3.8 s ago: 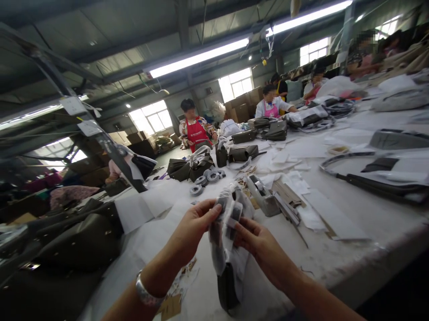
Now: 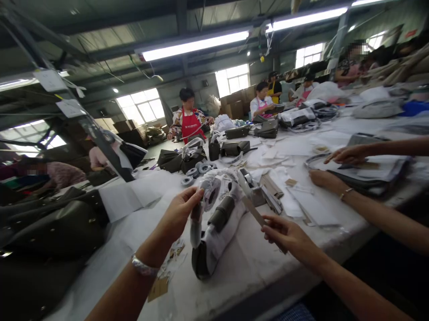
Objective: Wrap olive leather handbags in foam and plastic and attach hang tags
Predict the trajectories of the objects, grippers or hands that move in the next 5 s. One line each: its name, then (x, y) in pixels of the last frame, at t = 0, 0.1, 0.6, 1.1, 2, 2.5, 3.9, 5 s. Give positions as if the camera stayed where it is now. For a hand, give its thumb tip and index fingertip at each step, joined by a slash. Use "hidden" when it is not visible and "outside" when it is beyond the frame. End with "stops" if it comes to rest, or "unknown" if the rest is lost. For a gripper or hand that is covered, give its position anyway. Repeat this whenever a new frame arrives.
olive handbag wrapped in white foam: (216, 227) (217, 228) (218, 231) (219, 233) (218, 233) (221, 230) (230, 203) (217, 220)
narrow paper strip: (260, 220) (253, 215) (220, 200) (228, 207) (223, 203) (218, 200) (219, 203) (206, 198)
left hand: (206, 190)/(209, 196) (208, 190)/(210, 197) (216, 193)/(217, 193) (218, 198)/(217, 189) (220, 197)/(216, 191) (219, 198)/(214, 191) (221, 216)/(213, 192) (212, 200)/(201, 191)
right hand: (262, 227)/(258, 221) (255, 223)/(252, 222) (220, 202)/(216, 200) (222, 196)/(214, 200) (228, 194)/(218, 196) (223, 203)/(216, 194) (227, 203)/(218, 201) (253, 175)/(254, 186)

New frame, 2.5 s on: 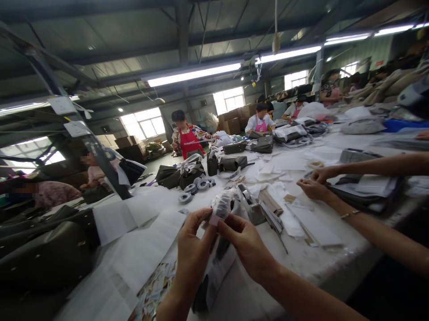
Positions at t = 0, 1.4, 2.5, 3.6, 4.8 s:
olive handbag wrapped in white foam: (218, 254) (226, 224) (214, 245) (211, 246) (221, 229)
narrow paper strip: (214, 220) (215, 224) (202, 218) (204, 217) (207, 218)
left hand: (215, 218)/(210, 210) (217, 238)/(209, 211) (209, 220)/(198, 210) (209, 217)/(200, 208) (216, 220)/(204, 211)
right hand: (219, 223)/(213, 214) (223, 224)/(214, 221) (250, 192)/(252, 202) (257, 217)/(256, 217) (212, 223)/(216, 229)

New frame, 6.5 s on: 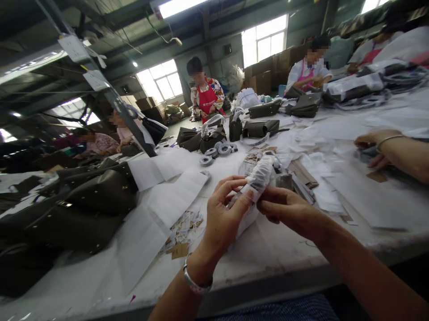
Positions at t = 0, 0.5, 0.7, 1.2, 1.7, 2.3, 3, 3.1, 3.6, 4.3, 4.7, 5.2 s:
olive handbag wrapped in white foam: (251, 201) (249, 207) (248, 203) (243, 210) stops
narrow paper strip: (250, 193) (263, 187) (262, 186) (250, 181) stops
hang tag with string: hidden hidden hidden (193, 219) (160, 178) (162, 153) (250, 195) (259, 187) (285, 198) (310, 191) (281, 213) (281, 245)
left hand: (251, 191)/(250, 184) (216, 186)/(218, 177) (188, 198)/(189, 192) (196, 215)/(192, 215) (156, 176)/(158, 179) (149, 149)/(153, 151) (177, 189)/(182, 188) (185, 191)/(190, 191) (236, 209)/(237, 213) (299, 175)/(296, 182) (274, 168)/(272, 161) (225, 200)/(227, 199)
right hand: (260, 199)/(248, 198) (260, 185)/(256, 185) (268, 189)/(263, 199) (265, 224)/(263, 227) (244, 240)/(239, 242) (209, 183)/(208, 156) (275, 141)/(259, 154) (292, 132)/(274, 150) (343, 116)/(315, 137) (314, 176)/(303, 165) (275, 203)/(271, 176) (261, 221)/(259, 228)

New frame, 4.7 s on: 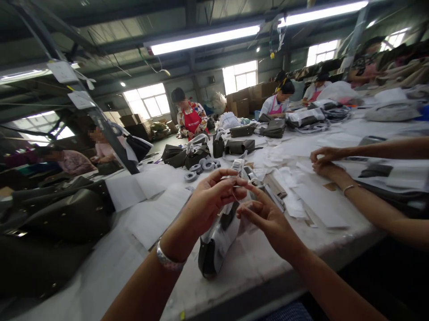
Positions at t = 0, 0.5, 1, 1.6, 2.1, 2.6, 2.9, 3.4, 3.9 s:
olive handbag wrapped in white foam: (220, 234) (220, 234) (213, 217) (218, 219) stops
hang tag with string: (247, 217) (254, 250) (230, 237) (231, 242) (227, 236) (228, 242) (240, 242) (215, 224) (210, 229)
left hand: (237, 180)/(237, 175) (205, 212)/(208, 212) (219, 231)/(222, 225) (196, 219)/(198, 225) (193, 216)/(194, 208) (195, 216)/(195, 206) (200, 218)/(196, 203) (209, 236)/(202, 201) (211, 230)/(209, 208)
right hand: (243, 210)/(242, 188) (237, 229)/(236, 237) (219, 216)/(217, 219) (227, 239)/(227, 225) (230, 237)/(228, 225) (223, 242)/(220, 237) (235, 241)/(235, 238) (222, 224)/(217, 190) (214, 233)/(213, 195)

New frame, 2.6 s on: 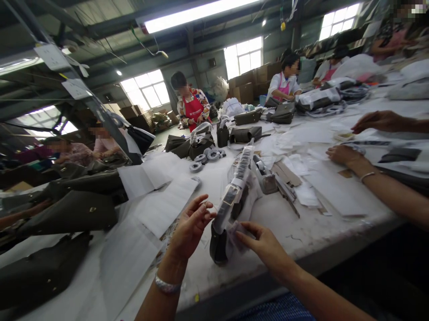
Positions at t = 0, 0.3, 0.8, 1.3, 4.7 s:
hang tag with string: (241, 232) (255, 232) (228, 215) (224, 220) hidden
olive handbag with open flap and gold clasp: (201, 145) (201, 145) (201, 145) (201, 145) (151, 102)
left hand: (206, 206)/(205, 196) (211, 209)/(205, 193) (223, 228)/(213, 191) (224, 222)/(223, 199) (202, 179)/(196, 176)
right hand: (236, 232)/(232, 227) (249, 231)/(248, 228) (234, 215)/(228, 179) (228, 225)/(225, 185) (170, 78)/(170, 82)

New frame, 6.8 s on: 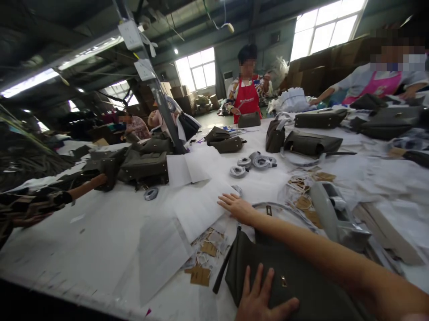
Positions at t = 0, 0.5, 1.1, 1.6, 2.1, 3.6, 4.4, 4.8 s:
olive handbag with open flap and gold clasp: (285, 272) (286, 269) (283, 267) (286, 284) (275, 284) (281, 279) stops
white foam sheet: (204, 207) (203, 205) (202, 202) (278, 242) (281, 266) (285, 270) (285, 275) (283, 269)
left hand: outside/(296, 303) (291, 314)/(292, 290) (289, 319)/(294, 293) outside/(297, 299) outside/(291, 306) (283, 295)/(285, 272) (282, 305)/(283, 273) (271, 278)/(274, 264)

